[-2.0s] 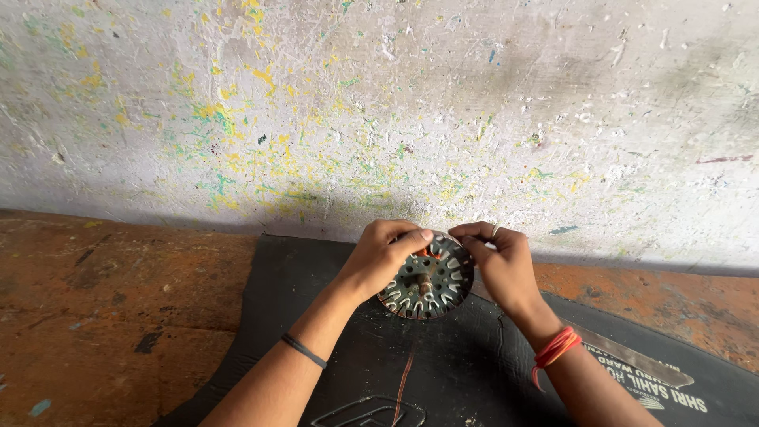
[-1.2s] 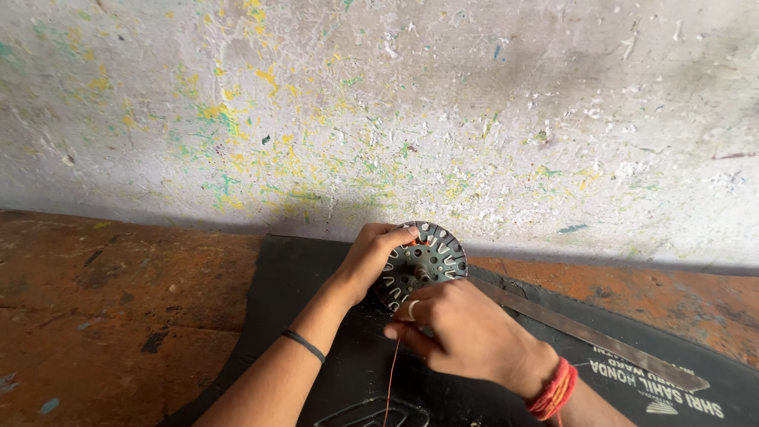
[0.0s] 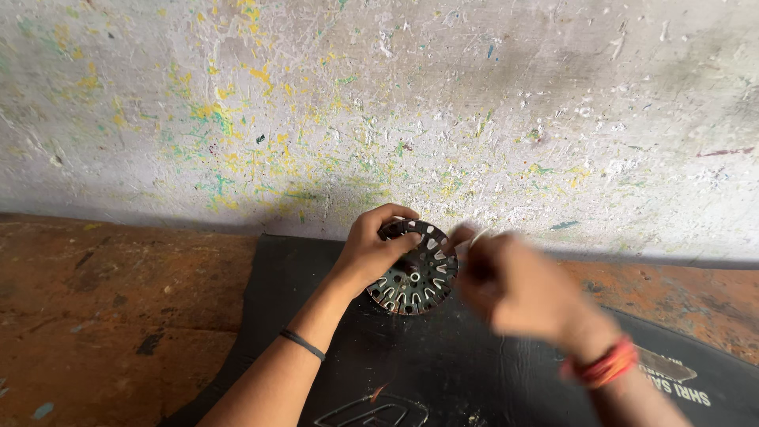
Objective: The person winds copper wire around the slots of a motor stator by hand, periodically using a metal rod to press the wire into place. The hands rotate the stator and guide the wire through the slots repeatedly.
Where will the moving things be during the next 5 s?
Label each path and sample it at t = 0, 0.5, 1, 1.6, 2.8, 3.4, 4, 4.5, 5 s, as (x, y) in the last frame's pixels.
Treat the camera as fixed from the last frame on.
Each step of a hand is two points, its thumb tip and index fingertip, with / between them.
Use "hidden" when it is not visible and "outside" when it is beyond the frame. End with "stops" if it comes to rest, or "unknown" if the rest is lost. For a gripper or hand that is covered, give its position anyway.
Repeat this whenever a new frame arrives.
long flat metal rod: (643, 359) (551, 316) (620, 141) (546, 152) (609, 285) (595, 293) (610, 307) (565, 336) (626, 302)
thin copper wire: (389, 320) (389, 318) (386, 323) (391, 335) (395, 336) (395, 337) (397, 337) (396, 335) (397, 331)
left hand: (417, 238)/(417, 221) (412, 241)/(414, 224) (408, 237)/(416, 226) (409, 235)/(418, 222) (418, 241)/(423, 223) (418, 241)/(423, 225) (417, 243)/(424, 225) (418, 242)/(424, 224) (406, 226)/(424, 221)
right hand: (469, 293)/(452, 264) (527, 293)/(539, 307) (570, 188)/(575, 183) (468, 236)/(482, 225) (468, 247)/(486, 240) (458, 249)/(474, 245) (459, 250)/(474, 250) (444, 257)/(460, 259) (489, 240)/(503, 241)

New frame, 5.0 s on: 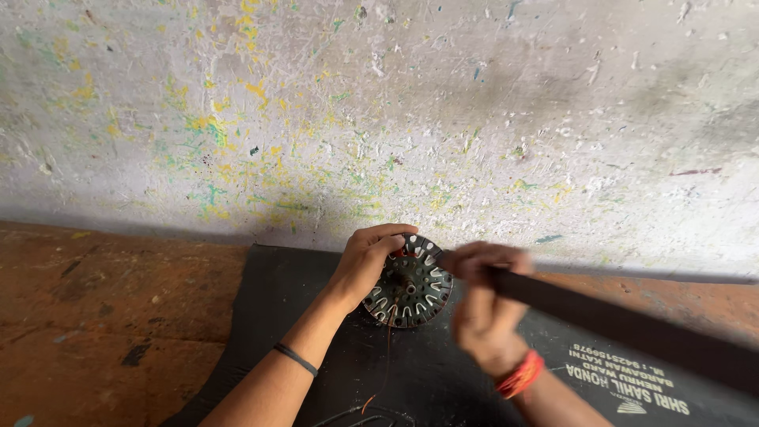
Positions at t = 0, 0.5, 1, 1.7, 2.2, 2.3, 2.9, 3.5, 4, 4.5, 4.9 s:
round slotted motor stator: (407, 282) (406, 284) (408, 286) (405, 285) (403, 285) (403, 285) (407, 290) (420, 295) (419, 296) (418, 297) (411, 294)
long flat metal rod: (611, 320) (434, 210) (548, 328) (556, 348) (568, 380) stops
thin copper wire: (389, 344) (388, 348) (387, 372) (391, 348) (381, 351) (366, 355) (391, 352) (403, 357) (424, 359) (436, 361) (440, 357)
left hand: (399, 240)/(417, 234) (403, 245)/(414, 236) (409, 258)/(416, 239) (400, 247)/(418, 238) (417, 258)/(425, 240) (427, 266)/(427, 247) (422, 276)/(431, 254) (430, 276)/(439, 261) (430, 280)/(440, 256) (422, 267)/(430, 258) (417, 272)/(427, 263)
right hand: (480, 256)/(494, 257) (487, 255)/(489, 257) (515, 328)/(518, 318) (418, 286)/(411, 258) (413, 295)/(415, 287) (410, 313)/(410, 306) (417, 286)/(419, 273) (444, 246)/(448, 240) (446, 245)/(445, 242) (450, 250)/(449, 245) (449, 258)/(452, 258)

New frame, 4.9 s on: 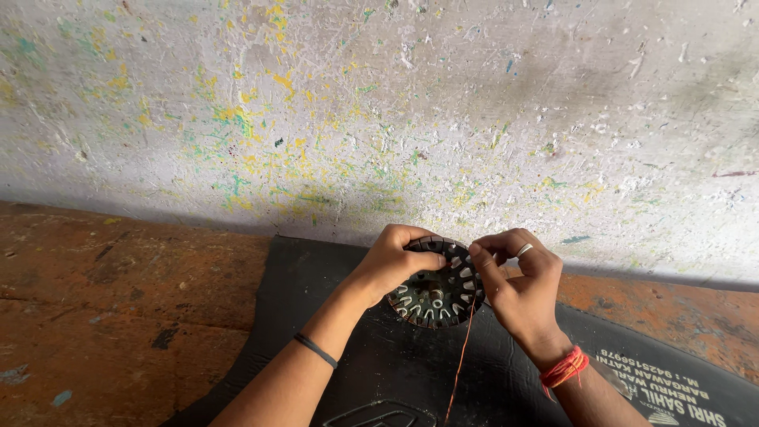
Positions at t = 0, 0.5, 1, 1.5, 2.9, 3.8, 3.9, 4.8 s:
round slotted motor stator: (435, 283) (431, 285) (430, 283) (430, 272) (427, 279) (424, 281) (421, 287) (394, 299)
long flat metal rod: (610, 380) (610, 380) (610, 380) (610, 380) (610, 380) (480, 250) (468, 226) (604, 217)
thin copper wire: (464, 348) (453, 349) (428, 360) (383, 356) (428, 352) (410, 352) (397, 353) (361, 358)
left hand: (441, 262)/(451, 253) (431, 255)/(444, 259) (431, 251)/(442, 254) (433, 248)/(439, 243) (436, 249)/(433, 236) (403, 221)/(417, 229) (404, 214)/(407, 233) (407, 238)/(394, 251)
right hand: (476, 249)/(479, 248) (473, 252)/(477, 253) (449, 283)/(447, 281) (420, 317)/(420, 313) (483, 274)/(507, 282) (492, 265)/(495, 268) (484, 262)/(495, 256) (540, 222)/(509, 238)

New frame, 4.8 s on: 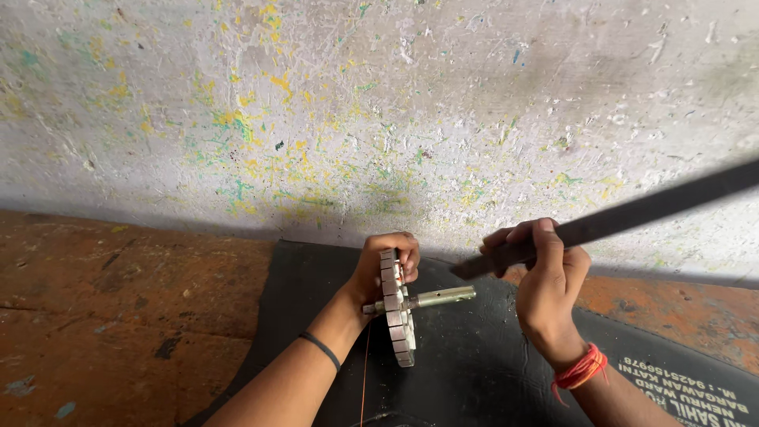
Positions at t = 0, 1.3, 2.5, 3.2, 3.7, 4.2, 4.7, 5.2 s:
round slotted motor stator: (398, 306) (411, 307) (432, 299) (446, 300) (436, 299) stops
long flat metal rod: (617, 219) (537, 246) (642, 187) (569, 314) (608, 352) stops
thin copper wire: (365, 368) (368, 379) (409, 365) (453, 365) (445, 366) (426, 361) (415, 331) (390, 331)
left hand: (411, 242)/(398, 256) (426, 247)/(419, 260) (412, 221)/(405, 256) (448, 261)/(444, 266) (451, 271)/(448, 254) (452, 276)/(455, 256) (450, 273)/(451, 257) (439, 264)/(447, 259)
right hand: (549, 224)/(517, 241) (471, 243)/(485, 250) (575, 187)/(587, 189) (555, 333)/(561, 317) (479, 295)/(467, 274) (456, 314)/(453, 307) outside/(380, 421) (452, 285)/(447, 253)

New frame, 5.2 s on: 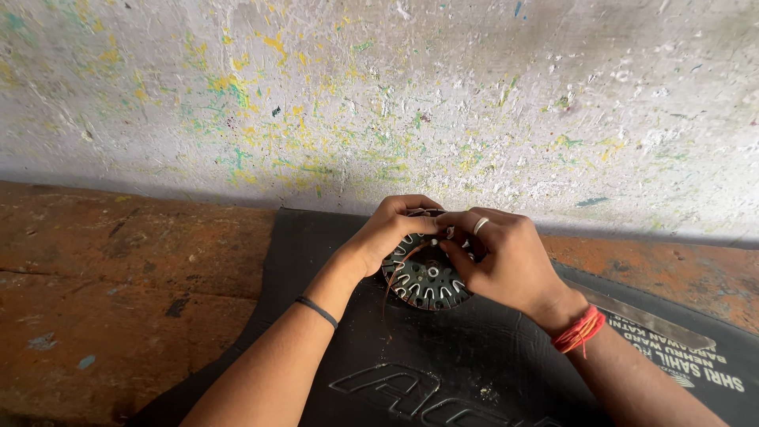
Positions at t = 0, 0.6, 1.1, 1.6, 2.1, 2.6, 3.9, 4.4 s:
thin copper wire: (388, 291) (410, 323) (437, 322) (442, 321) (455, 331) (449, 328) (419, 339) (418, 311)
left hand: (437, 226)/(446, 222) (448, 245)/(449, 225) (451, 239)/(459, 226) (462, 252)/(459, 223) (439, 226)/(454, 236) (434, 203)/(447, 229) (443, 206)/(448, 235) (447, 243)/(451, 224)
right hand: (449, 246)/(445, 214) (456, 254)/(450, 249) (459, 216)/(463, 211) (470, 207)/(468, 203) (478, 212)/(474, 214) (474, 223)/(474, 220) (443, 263)/(448, 266) (385, 423)/(385, 402)

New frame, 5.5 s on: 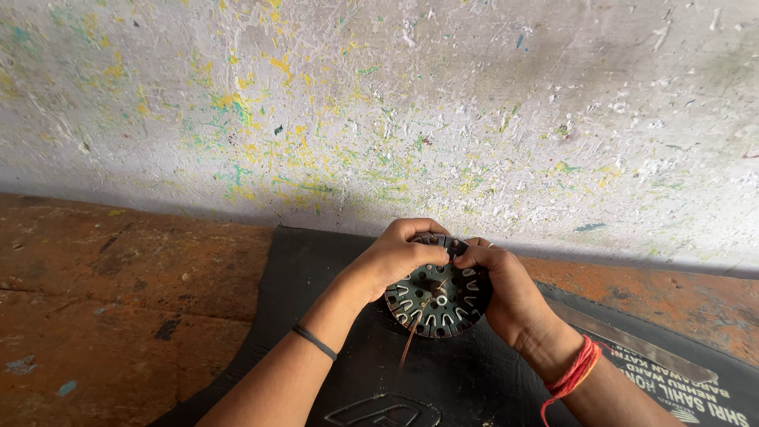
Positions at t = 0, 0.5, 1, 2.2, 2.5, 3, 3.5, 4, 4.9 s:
thin copper wire: (410, 338) (408, 342) (399, 344) (518, 345) (513, 344) (523, 352) (500, 353) (499, 360) (413, 351)
left hand: (446, 257)/(452, 247) (446, 260)/(453, 248) (450, 254)/(449, 251) (466, 270)/(470, 259) (461, 263)/(472, 255) (431, 218)/(450, 250) (450, 246)/(456, 262) (443, 236)/(453, 254) (448, 269)/(454, 253)
right hand: (461, 259)/(459, 255) (483, 255)/(481, 236) (452, 287)/(446, 275) (481, 233)/(479, 226) (481, 233)/(477, 233) (485, 237)/(480, 247) (480, 241)/(480, 257) (475, 245)/(471, 260) (492, 285)/(479, 273)

